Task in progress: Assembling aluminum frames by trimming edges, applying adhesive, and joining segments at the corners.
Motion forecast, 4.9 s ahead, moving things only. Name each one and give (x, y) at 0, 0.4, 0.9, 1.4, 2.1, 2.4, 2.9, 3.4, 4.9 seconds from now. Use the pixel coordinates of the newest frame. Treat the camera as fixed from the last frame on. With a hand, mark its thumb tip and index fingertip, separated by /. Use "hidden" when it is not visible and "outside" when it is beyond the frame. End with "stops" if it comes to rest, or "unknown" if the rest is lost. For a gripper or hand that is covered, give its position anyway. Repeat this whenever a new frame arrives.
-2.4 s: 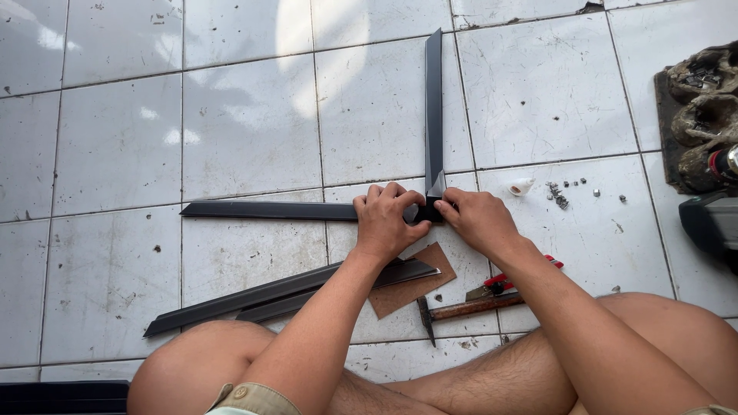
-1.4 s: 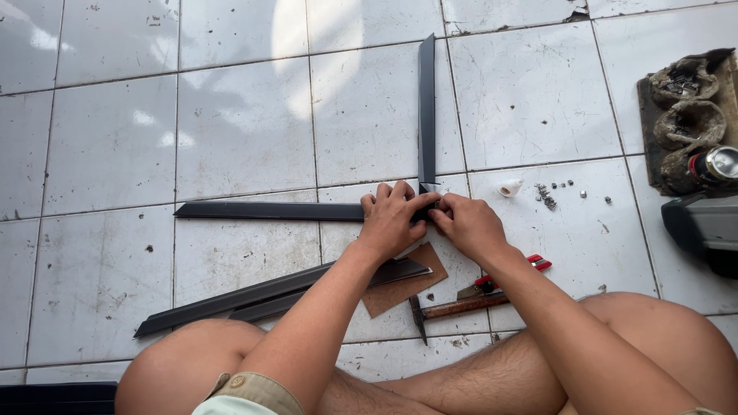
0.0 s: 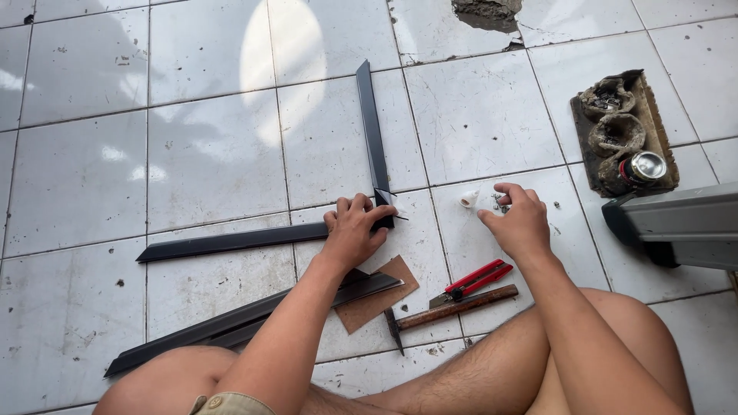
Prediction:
small white glue bottle: (469, 201) (469, 201) (472, 198) (468, 198) (430, 226) (424, 233) (418, 241) stops
right hand: (484, 214)/(500, 192) (474, 213)/(492, 187) (473, 206)/(483, 197) (463, 205)/(473, 202) (430, 235)/(436, 225) (425, 240)/(427, 230) (423, 249)/(425, 241) stops

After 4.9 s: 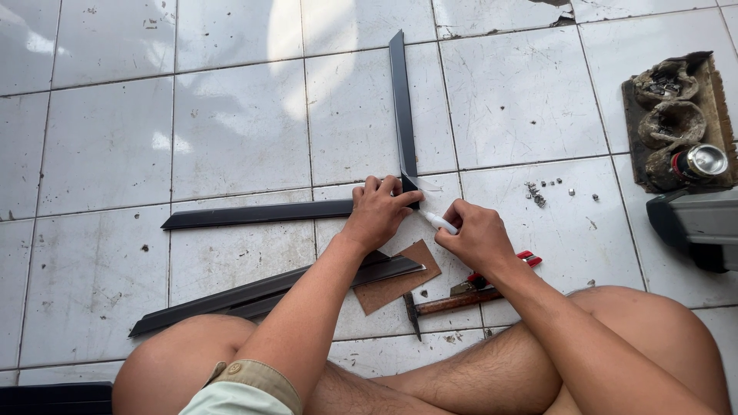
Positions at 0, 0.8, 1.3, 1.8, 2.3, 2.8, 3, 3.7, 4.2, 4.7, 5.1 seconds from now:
L-shaped black aluminum frame: (409, 198) (411, 198) (414, 202) (415, 205) (414, 204) (406, 203) (407, 205) (407, 205) (406, 198) (403, 201) (422, 226)
small white glue bottle: (438, 222) (481, 188) stops
left hand: (405, 207)/(421, 195) (407, 206)/(423, 195) (411, 210)/(426, 198) (412, 209)/(426, 199) (410, 210)/(423, 200) (422, 199)/(417, 203) (399, 175)/(389, 191) (394, 257)/(390, 241) (380, 233)/(377, 205) (369, 217)/(377, 198) (384, 247)/(394, 222)
right hand: (444, 232)/(448, 224) (490, 201)/(506, 176) (429, 217)/(438, 213) (440, 223)/(436, 214) (445, 206)/(442, 215) (443, 206)/(439, 224) (446, 209)/(439, 230) (446, 235)/(440, 235) (450, 232)/(444, 234) (439, 217)/(430, 219) (445, 202)/(433, 210)

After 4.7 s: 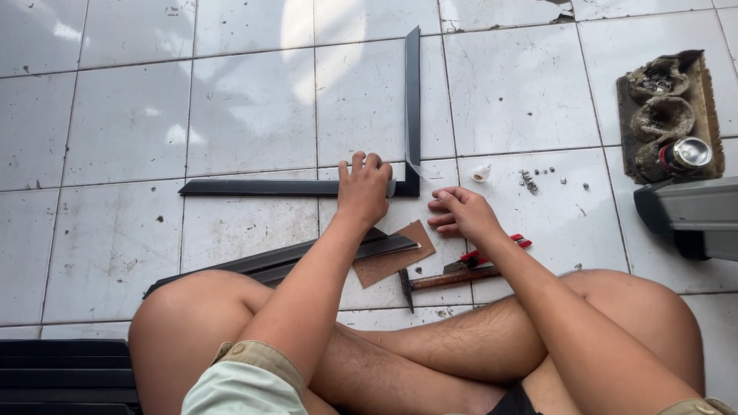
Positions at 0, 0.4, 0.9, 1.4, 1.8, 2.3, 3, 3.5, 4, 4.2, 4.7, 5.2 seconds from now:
L-shaped black aluminum frame: (409, 187) (427, 208) (422, 211) (412, 202) (422, 182) (419, 185) (418, 185) (420, 182) (412, 184) stops
small white glue bottle: (481, 174) (481, 174) (481, 174) (481, 174) (481, 174) (481, 174) (481, 174) (481, 174) (481, 174) (481, 174) (489, 158) (453, 184)
left hand: (377, 197)/(385, 179) (390, 221)/(401, 199) (372, 208)/(356, 217) (377, 185)/(321, 142) (413, 197)/(411, 143) (414, 178)/(421, 154) (413, 181)/(420, 152) (427, 193)/(417, 156) (426, 193)/(410, 177) (421, 191)/(405, 176) (424, 191)/(405, 182) (424, 193)/(404, 183)
right hand: (443, 195)/(434, 198) (450, 179)/(438, 189) (439, 193)/(431, 196) (436, 202)/(437, 185) (442, 200)/(447, 180) (438, 199)/(447, 188) (433, 203)/(444, 197) (427, 204)/(438, 198) (473, 199)/(464, 173) (512, 188)/(528, 152) (486, 158)/(490, 158) (455, 190)/(446, 175)

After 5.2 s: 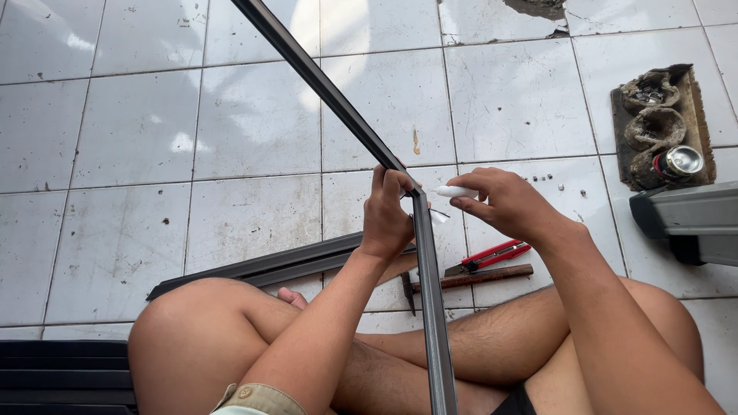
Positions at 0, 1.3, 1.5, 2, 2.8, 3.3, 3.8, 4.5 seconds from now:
L-shaped black aluminum frame: (417, 194) (419, 198) (419, 197) (419, 197) (418, 196) (413, 191) (423, 200) (438, 213)
small white glue bottle: (457, 191) (453, 195) (457, 192) (454, 195) (470, 185) (471, 195) stops
left hand: (428, 200)/(407, 191) (426, 202)/(410, 190) (426, 201)/(410, 191) (426, 198)/(410, 191) (427, 198)/(408, 190) (422, 196)/(402, 186) (438, 197)/(403, 154) (402, 167)/(399, 169)
right hand: (459, 197)/(449, 182) (455, 200)/(444, 183) (459, 198)/(449, 180) (455, 200)/(446, 183) (467, 191)/(465, 176) (480, 217)/(477, 187) (480, 186)/(465, 178) (494, 173)/(475, 174)

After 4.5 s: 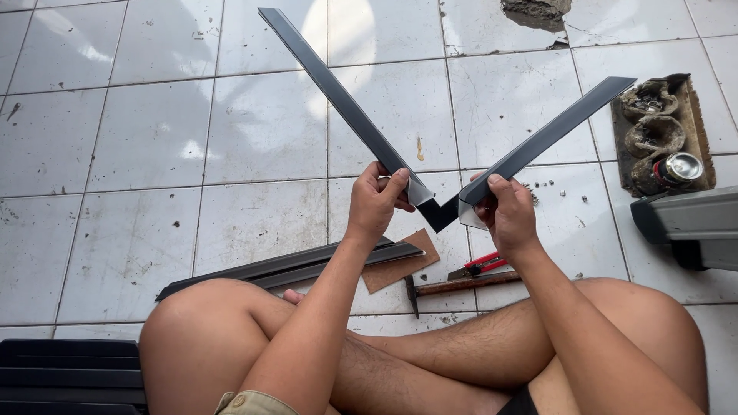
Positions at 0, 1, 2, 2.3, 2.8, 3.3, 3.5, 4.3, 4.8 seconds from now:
L-shaped black aluminum frame: (438, 216) (430, 212) (413, 206) (416, 209) (408, 219) (409, 220) (409, 221) (407, 219) (411, 211)
small white glue bottle: (471, 199) (471, 199) (471, 199) (471, 199) (443, 207) (441, 216) (442, 217) (451, 206) (479, 189)
left hand: (404, 170)/(401, 173) (401, 166)/(397, 170) (400, 160)/(387, 168) (400, 160)/(390, 168) (406, 168)/(398, 165) (411, 172)/(402, 166) (411, 173)/(402, 167) (407, 171)/(399, 164) (401, 164)/(393, 158)
right hand: (493, 177)/(475, 179) (482, 186)/(469, 180) (494, 212)/(489, 192) (472, 215)/(483, 182) (440, 217)/(434, 207) (436, 226)/(429, 214) (435, 226)/(429, 215) (442, 212)/(439, 200) (478, 197)/(478, 181)

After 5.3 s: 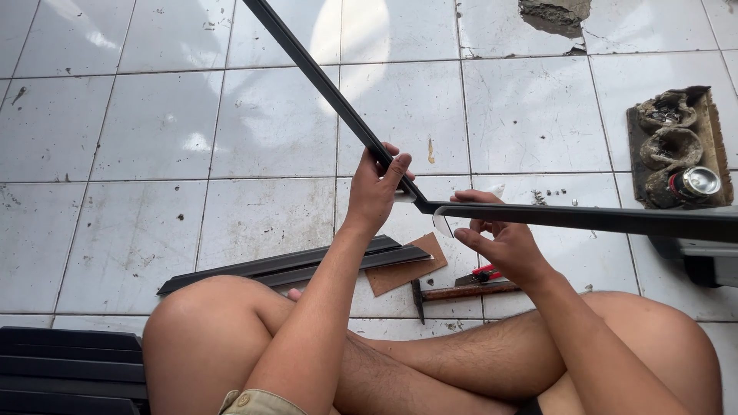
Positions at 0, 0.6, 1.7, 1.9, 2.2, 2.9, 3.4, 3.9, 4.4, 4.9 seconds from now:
L-shaped black aluminum frame: (427, 206) (444, 218) (441, 220) (432, 215) (429, 211) (436, 182) (436, 182) (436, 182) (436, 182) (430, 179)
short black aluminum strip: (331, 270) (331, 270) (331, 270) (331, 270) (331, 270) (333, 266) (431, 217) (414, 141) (409, 172) (467, 150)
left hand: (407, 151)/(398, 156) (402, 164)/(400, 189) (406, 164)/(403, 186) (391, 164)/(390, 186) (382, 167)/(384, 190) (382, 165)/(388, 165) (429, 210)/(407, 238) (397, 157)/(405, 171) (390, 167)/(379, 138) (411, 183)/(410, 161)
right hand: (463, 227)/(460, 194) (482, 182)/(467, 183) (478, 184)/(460, 188) (467, 180)/(449, 190) (475, 189)/(452, 200) (414, 264)/(411, 238) (506, 167)/(491, 200) (504, 172)/(493, 176) (471, 208)/(460, 217) (472, 214)/(465, 200)

